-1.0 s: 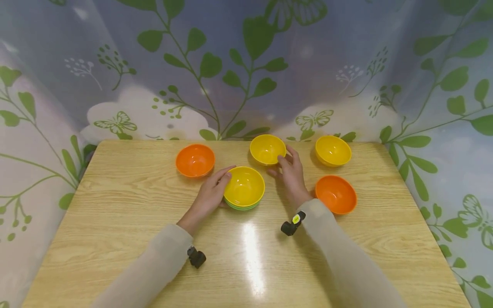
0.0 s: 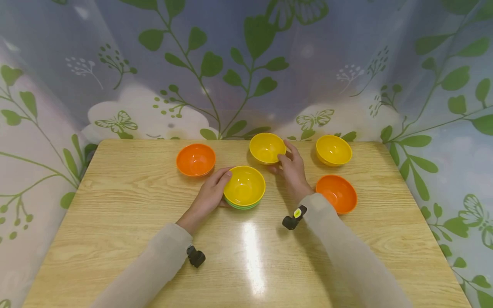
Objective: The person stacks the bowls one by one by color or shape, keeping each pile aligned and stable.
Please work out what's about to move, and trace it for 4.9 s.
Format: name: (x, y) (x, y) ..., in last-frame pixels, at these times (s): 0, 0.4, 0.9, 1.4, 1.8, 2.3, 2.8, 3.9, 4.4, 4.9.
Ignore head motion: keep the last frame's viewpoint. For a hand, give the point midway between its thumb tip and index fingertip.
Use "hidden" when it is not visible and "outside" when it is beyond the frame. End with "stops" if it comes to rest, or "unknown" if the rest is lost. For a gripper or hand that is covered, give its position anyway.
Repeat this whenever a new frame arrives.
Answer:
yellow plastic bowl: (267, 149) (267, 151) (268, 152) (269, 152) (269, 155) (266, 156) (260, 163) (252, 174) (251, 178) (248, 181)
right hand: (281, 148) (281, 149) (282, 149) (284, 148) (283, 149) (281, 151) (275, 155) (266, 163) (265, 166) (262, 169)

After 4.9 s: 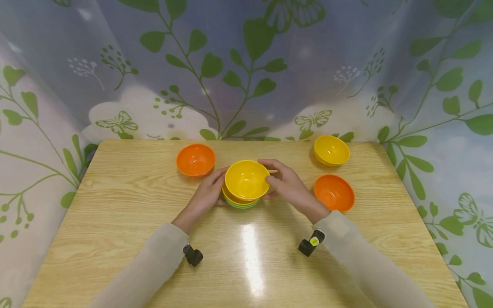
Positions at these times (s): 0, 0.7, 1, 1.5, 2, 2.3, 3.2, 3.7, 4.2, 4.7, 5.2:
right hand: (261, 169) (260, 171) (258, 172) (258, 173) (257, 173) (258, 173) (257, 172) (265, 166) (278, 160) (293, 151) (305, 146)

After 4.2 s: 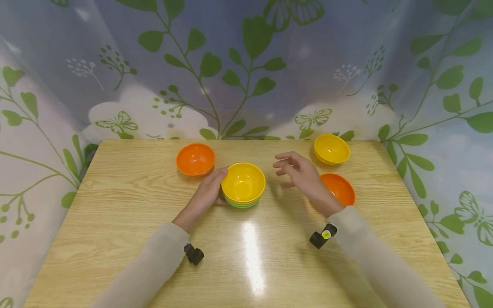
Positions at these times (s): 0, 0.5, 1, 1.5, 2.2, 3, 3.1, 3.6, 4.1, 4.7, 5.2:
right hand: (277, 160) (293, 150) (305, 145) (314, 145) (328, 145) (338, 145) (339, 145) (343, 150) (344, 148) (339, 150) (339, 150)

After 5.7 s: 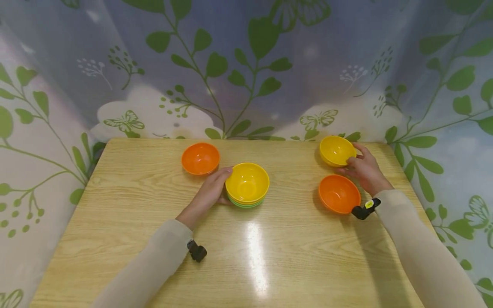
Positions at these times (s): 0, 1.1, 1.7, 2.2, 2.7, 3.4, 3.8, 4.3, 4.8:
yellow plastic bowl: (337, 151) (330, 148) (320, 148) (311, 149) (305, 151) (295, 152) (292, 152) (287, 151) (280, 153)
right hand: (345, 152) (340, 146) (329, 145) (322, 146) (316, 147) (307, 148) (304, 147) (299, 146) (293, 147)

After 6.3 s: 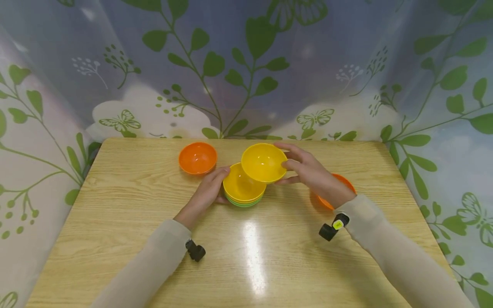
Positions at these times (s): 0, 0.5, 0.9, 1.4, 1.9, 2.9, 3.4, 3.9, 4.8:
yellow plastic bowl: (264, 163) (261, 164) (259, 166) (256, 168) (254, 169) (247, 176) (245, 177) stops
right hand: (277, 154) (273, 154) (271, 155) (268, 156) (266, 157) (259, 163) (258, 166) stops

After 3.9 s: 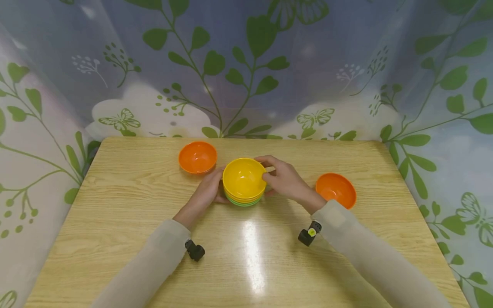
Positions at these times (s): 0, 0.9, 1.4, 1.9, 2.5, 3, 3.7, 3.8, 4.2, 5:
left hand: (229, 167) (230, 167) (228, 164) (225, 163) (208, 155) (193, 151) (182, 151) (182, 151) (186, 152) (187, 153)

